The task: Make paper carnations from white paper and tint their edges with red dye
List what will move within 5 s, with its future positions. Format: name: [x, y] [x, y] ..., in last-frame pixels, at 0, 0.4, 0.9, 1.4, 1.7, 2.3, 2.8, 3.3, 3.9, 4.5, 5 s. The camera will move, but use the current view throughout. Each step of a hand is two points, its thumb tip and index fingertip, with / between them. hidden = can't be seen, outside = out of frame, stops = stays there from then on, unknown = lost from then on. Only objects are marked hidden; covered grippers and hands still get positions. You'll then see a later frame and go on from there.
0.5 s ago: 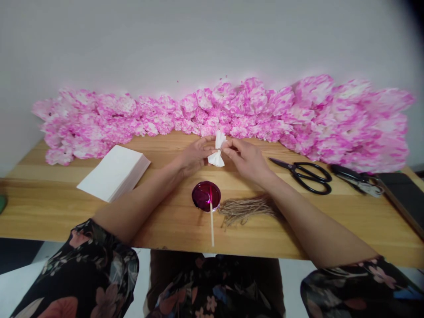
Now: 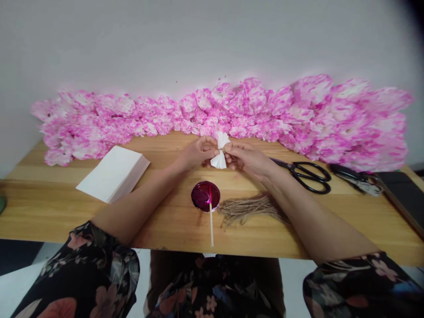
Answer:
left hand: [222, 152]/[216, 147] [223, 153]/[220, 153] [222, 156]/[221, 160] [216, 155]/[216, 159] [216, 156]/[217, 158] [219, 154]/[216, 155] [222, 147]/[216, 156] [221, 152]/[218, 154] stops
right hand: [222, 148]/[226, 155] [221, 149]/[227, 158] [222, 154]/[226, 159] [220, 154]/[224, 159] [223, 154]/[224, 158] [226, 147]/[231, 152] [226, 147]/[228, 148] [225, 149]/[223, 149] [226, 145]/[228, 143] [227, 142]/[225, 146] [223, 146]/[224, 147]

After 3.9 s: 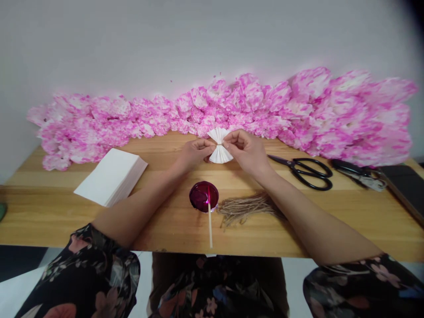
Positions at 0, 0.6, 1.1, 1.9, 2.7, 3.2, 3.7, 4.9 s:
right hand: [223, 144]/[225, 142] [224, 141]/[222, 145] [220, 145]/[222, 147] [218, 148]/[221, 152] [225, 140]/[228, 147] [225, 137]/[229, 145] [224, 141]/[225, 149] [215, 148]/[221, 151]

